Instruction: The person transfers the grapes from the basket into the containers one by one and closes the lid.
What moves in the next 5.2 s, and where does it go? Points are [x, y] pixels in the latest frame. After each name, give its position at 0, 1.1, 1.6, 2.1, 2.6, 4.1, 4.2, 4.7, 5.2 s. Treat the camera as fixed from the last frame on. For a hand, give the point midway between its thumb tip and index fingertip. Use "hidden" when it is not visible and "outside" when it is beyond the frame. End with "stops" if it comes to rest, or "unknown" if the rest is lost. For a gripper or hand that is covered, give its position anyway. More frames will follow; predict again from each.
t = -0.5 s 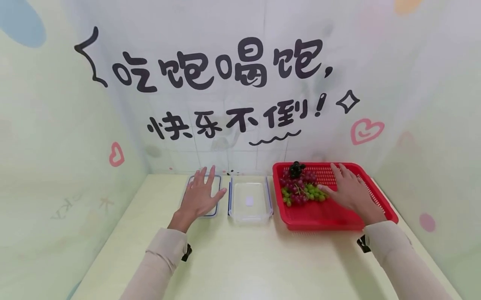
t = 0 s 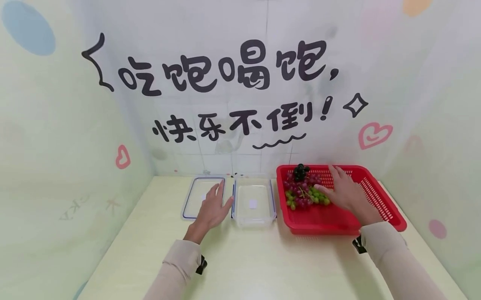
small black grape bunch: [301, 172] [301, 172] [300, 172] [300, 173] [299, 173] [281, 164] [278, 165] [264, 171] [258, 174]
left hand: [221, 188] [229, 200] stops
right hand: [314, 177] [296, 165] [292, 167] [292, 169] [294, 168] [278, 160] [275, 161] [261, 166] [255, 170]

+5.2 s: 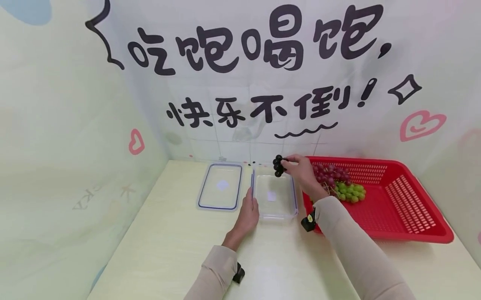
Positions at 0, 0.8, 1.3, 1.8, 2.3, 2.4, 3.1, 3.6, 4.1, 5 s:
small black grape bunch: [279, 166] [269, 171] [265, 175] [263, 177] stops
right hand: [276, 161] [267, 166] [262, 170] [259, 172] [258, 173] [258, 174] [260, 172] [261, 170] [262, 166] [284, 148]

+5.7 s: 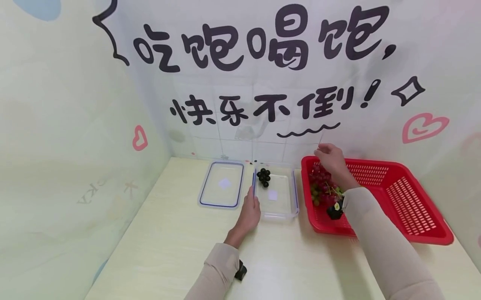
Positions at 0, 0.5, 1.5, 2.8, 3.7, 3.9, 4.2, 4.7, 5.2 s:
right hand: [310, 148] [322, 151] [334, 157] [329, 166] [328, 171] stops

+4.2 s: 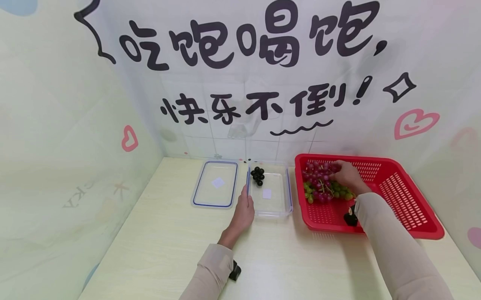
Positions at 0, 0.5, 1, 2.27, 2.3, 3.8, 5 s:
red grape bunch: [322, 169] [321, 169] [320, 168] [327, 161] [327, 161] [314, 153] [293, 155]
right hand: [322, 171] [323, 170] [323, 168] [327, 159] [327, 158] [314, 148] [292, 150]

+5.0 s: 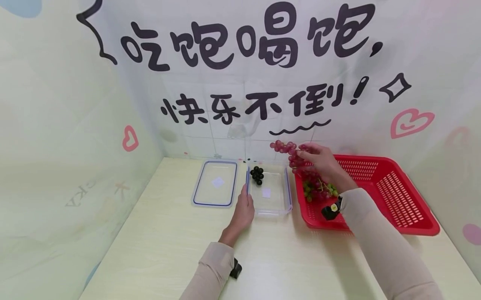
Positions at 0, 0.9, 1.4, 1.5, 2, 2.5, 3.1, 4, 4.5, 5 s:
red grape bunch: [292, 154] [279, 161] [277, 165] [277, 165] [274, 167] [270, 171] [268, 177] [268, 180] [268, 183] [269, 184]
right hand: [291, 149] [278, 159] [275, 161] [275, 161] [272, 162] [268, 167] [266, 172] [266, 176] [265, 179] [264, 180]

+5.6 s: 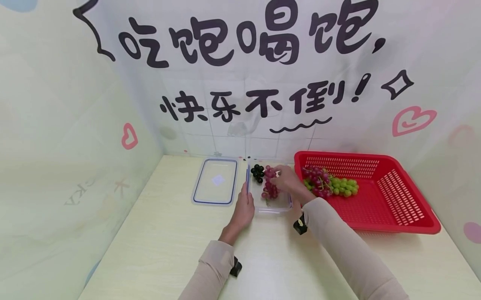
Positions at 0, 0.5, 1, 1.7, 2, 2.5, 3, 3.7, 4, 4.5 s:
right hand: [265, 175] [275, 159] [294, 155] [307, 166] [306, 170] [304, 173] [306, 173] [309, 172] [310, 172] [311, 168]

